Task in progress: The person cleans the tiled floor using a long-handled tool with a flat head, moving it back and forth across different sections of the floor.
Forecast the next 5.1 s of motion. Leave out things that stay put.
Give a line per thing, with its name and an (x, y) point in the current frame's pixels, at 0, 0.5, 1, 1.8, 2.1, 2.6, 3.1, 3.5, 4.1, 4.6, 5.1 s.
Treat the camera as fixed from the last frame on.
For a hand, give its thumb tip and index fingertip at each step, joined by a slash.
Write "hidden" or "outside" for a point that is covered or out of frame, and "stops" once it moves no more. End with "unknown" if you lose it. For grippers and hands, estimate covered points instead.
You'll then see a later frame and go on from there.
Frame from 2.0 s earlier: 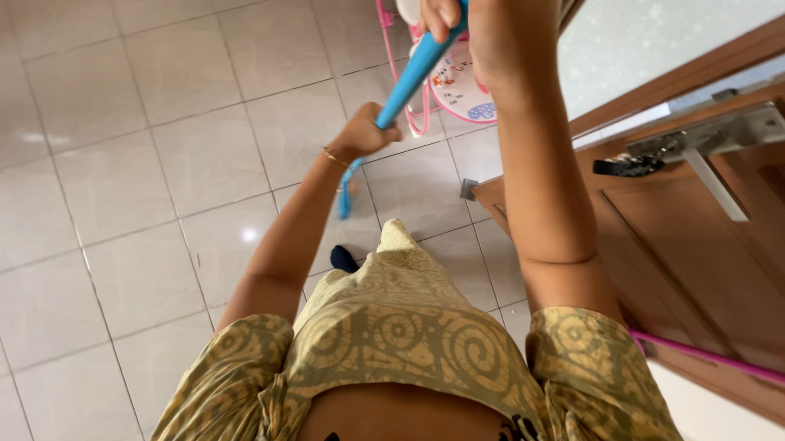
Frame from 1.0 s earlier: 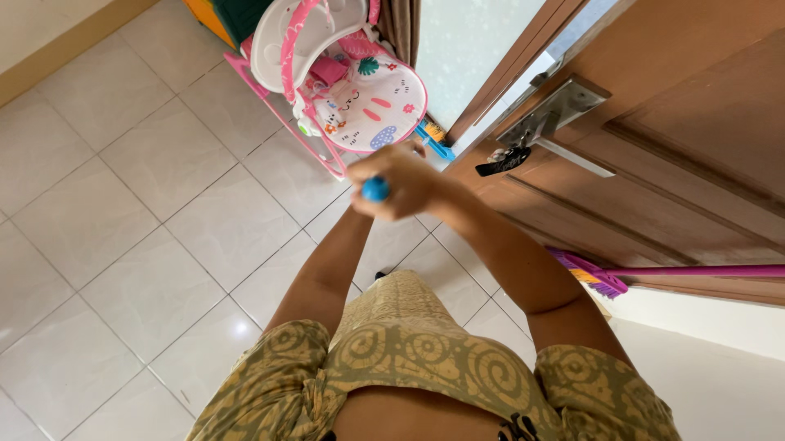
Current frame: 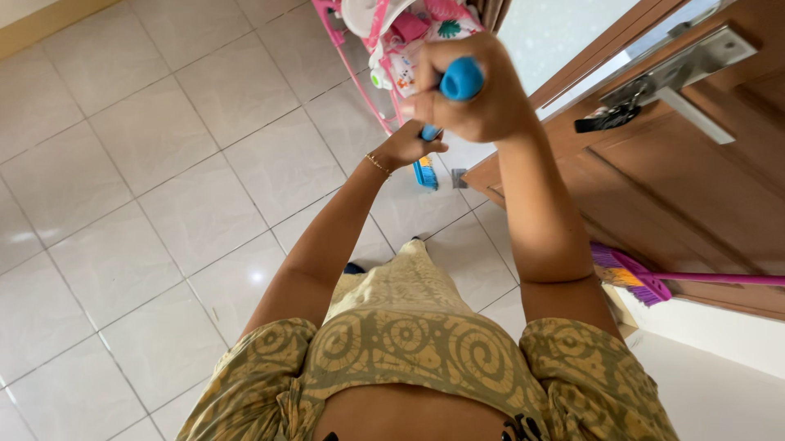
blue long-handled broom: (430, 131) (316, 179) (367, 178) (314, 230) (377, 216) (313, 229) (387, 201) (339, 227) (374, 205) (345, 215) (376, 207)
left hand: (446, 149)/(437, 143) (335, 187)/(322, 190) (386, 154)/(379, 168) (333, 210)/(321, 226) (401, 184)/(386, 196) (329, 218)/(319, 228) (401, 183)/(389, 197) (358, 203)/(347, 217) (390, 180)/(377, 198) (357, 196)/(348, 206) (393, 187)/(383, 194)
right hand: (412, 105)/(442, 103) (326, 124)/(347, 125) (319, 135)/(332, 149) (296, 190)/(334, 190) (289, 226)/(328, 215) (284, 163)/(300, 174) (330, 164)/(355, 171) (276, 230)/(317, 219) (319, 206)/(349, 196) (305, 168)/(333, 182) (328, 174)/(359, 184)

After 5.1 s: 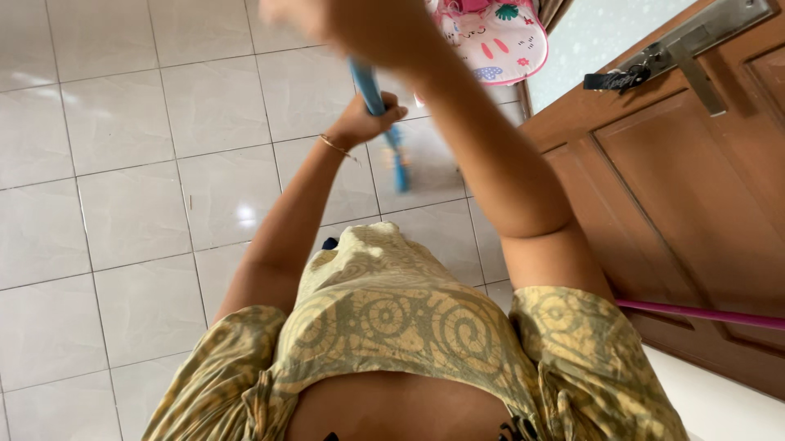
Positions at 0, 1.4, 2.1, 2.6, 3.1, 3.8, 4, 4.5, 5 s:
blue long-handled broom: (374, 105) (298, 120) (388, 156) (389, 160) (397, 161) (339, 168) (307, 181) (326, 124) (312, 183)
left hand: (400, 113)/(389, 119) (418, 173)/(413, 163) (408, 155)/(390, 165) (408, 167)/(394, 171) (416, 160)/(399, 167) (359, 174)/(346, 178) (326, 182)/(316, 186) (439, 177)/(436, 166) (330, 184)/(318, 187)
right hand: (336, 7)/(362, 31) (296, 162)/(326, 160) (335, 69)/(370, 93) (332, 111)/(357, 115) (407, 46)/(433, 93) (302, 80)/(315, 100) (307, 116)/(350, 134) (307, 165)/(352, 161) (326, 109)/(350, 128)

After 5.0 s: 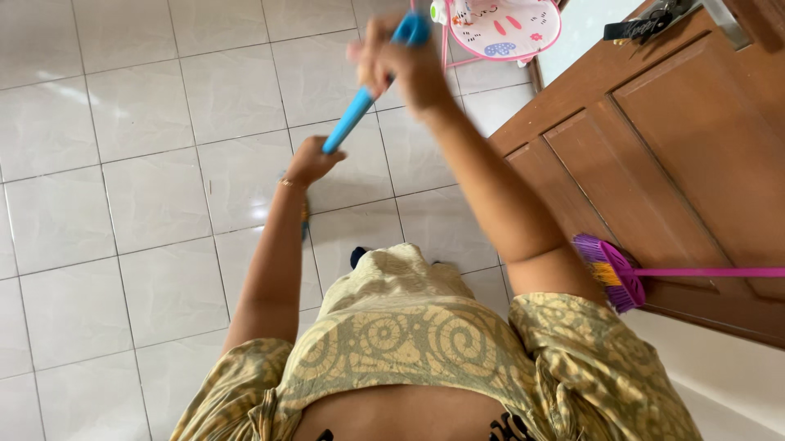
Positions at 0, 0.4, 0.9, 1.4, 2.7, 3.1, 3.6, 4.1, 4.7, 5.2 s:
blue long-handled broom: (332, 145) (415, 147) (460, 192) (404, 180) (465, 176) (461, 195) (379, 195) (390, 160) (402, 197) (409, 149)
left hand: (347, 156)/(335, 159) (416, 149)/(404, 156) (472, 181)/(468, 173) (408, 176)/(395, 177) (465, 174)/(452, 177) (473, 191)/(469, 177) (380, 193)/(368, 195) (488, 189)/(482, 180) (406, 196)/(397, 196) (494, 196)/(483, 194)
right hand: (354, 49)/(377, 70) (461, 49)/(479, 78) (401, 175)/(428, 169) (470, 89)/(487, 120) (494, 131)/(514, 143) (408, 187)/(441, 181) (441, 152)/(458, 163) (409, 198)/(442, 195) (450, 139)/(470, 151) (422, 190)/(446, 190)

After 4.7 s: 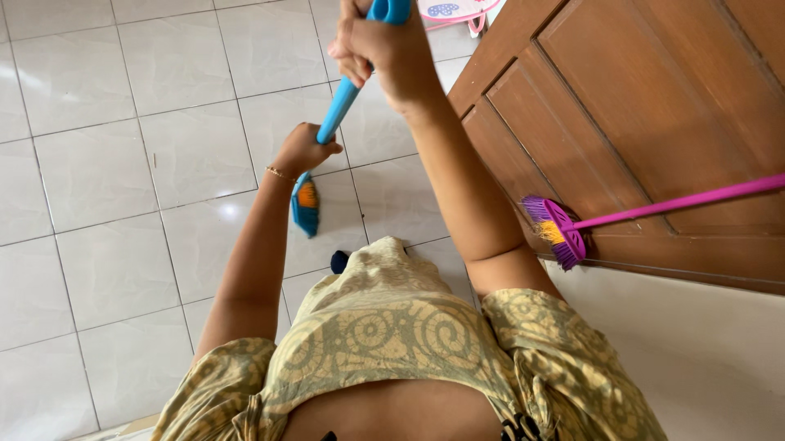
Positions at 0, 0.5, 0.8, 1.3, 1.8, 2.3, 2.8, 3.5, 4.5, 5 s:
blue long-handled broom: (325, 135) (333, 86) (395, 137) (277, 166) (355, 137) (374, 183) (419, 181) (344, 210) (452, 209) (398, 208)
left hand: (346, 148)/(336, 150) (435, 149)/(425, 148) (424, 147)/(418, 143) (294, 168)/(284, 172) (458, 167)/(454, 154) (379, 181)/(364, 185) (424, 177)/(408, 179) (355, 206)/(343, 207) (456, 212)/(445, 208) (398, 206)/(389, 203)
right hand: (336, 39)/(358, 52) (326, 109)/(350, 108) (316, 98)/(345, 101) (302, 107)/(321, 119) (366, 177)/(401, 169) (414, 120)/(427, 134) (471, 104)/(482, 137) (380, 168)/(399, 176) (447, 174)/(468, 175) (453, 114)/(459, 148)

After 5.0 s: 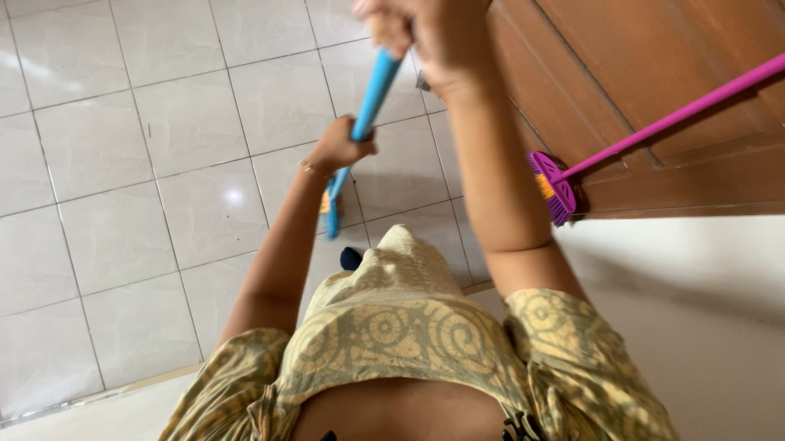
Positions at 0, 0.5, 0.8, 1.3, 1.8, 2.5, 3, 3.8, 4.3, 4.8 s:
blue long-handled broom: (361, 131) (392, 143) (316, 149) (405, 122) (359, 120) (248, 99) (205, 48) (97, 65) (49, 126) (160, 223)
left hand: (374, 149)/(365, 146) (416, 157)/(409, 153) (331, 166)/(322, 160) (419, 143)/(411, 140) (380, 140)/(372, 139) (283, 118)/(276, 120) (243, 82)/(238, 86) (151, 89)/(156, 93) (109, 136)/(117, 143) (207, 240)/(215, 236)
right hand: outside/(391, 19) (315, 113)/(345, 107) (338, 78)/(364, 85) (401, 33)/(438, 54) (318, 59)/(346, 64) outside outside outside outside outside

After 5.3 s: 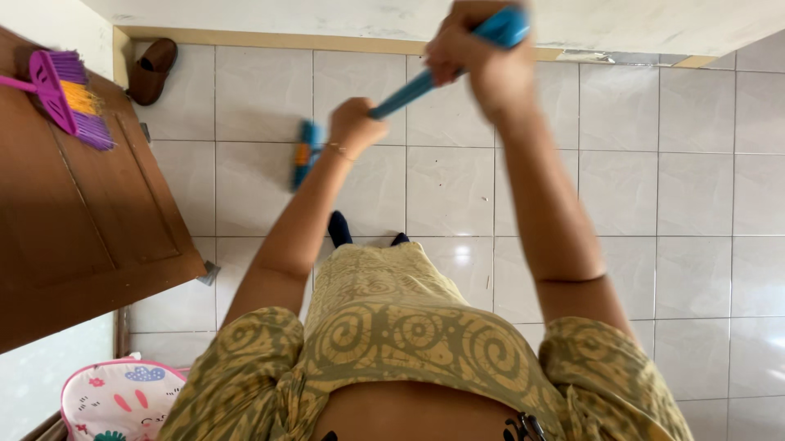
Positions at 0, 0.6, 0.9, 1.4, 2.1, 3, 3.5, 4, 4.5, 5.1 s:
blue long-handled broom: (380, 111) (336, 104) (289, 130) (408, 141) (399, 117) (358, 88) (262, 37) (224, 35) outside outside
left hand: (376, 121)/(373, 125) (344, 110)/(342, 118) (302, 136)/(298, 137) (437, 141)/(431, 145) (410, 124)/(400, 134) (384, 95)/(369, 114) (293, 48)/(285, 51) (238, 36)/(233, 51) outside (318, 6)/(308, 21)
right hand: (444, 42)/(444, 57) (393, 5)/(391, 24) (329, 86)/(332, 91) (337, 89)/(357, 90) (401, 36)/(416, 57) outside/(344, 5) outside (236, 8)/(251, 16) outside outside

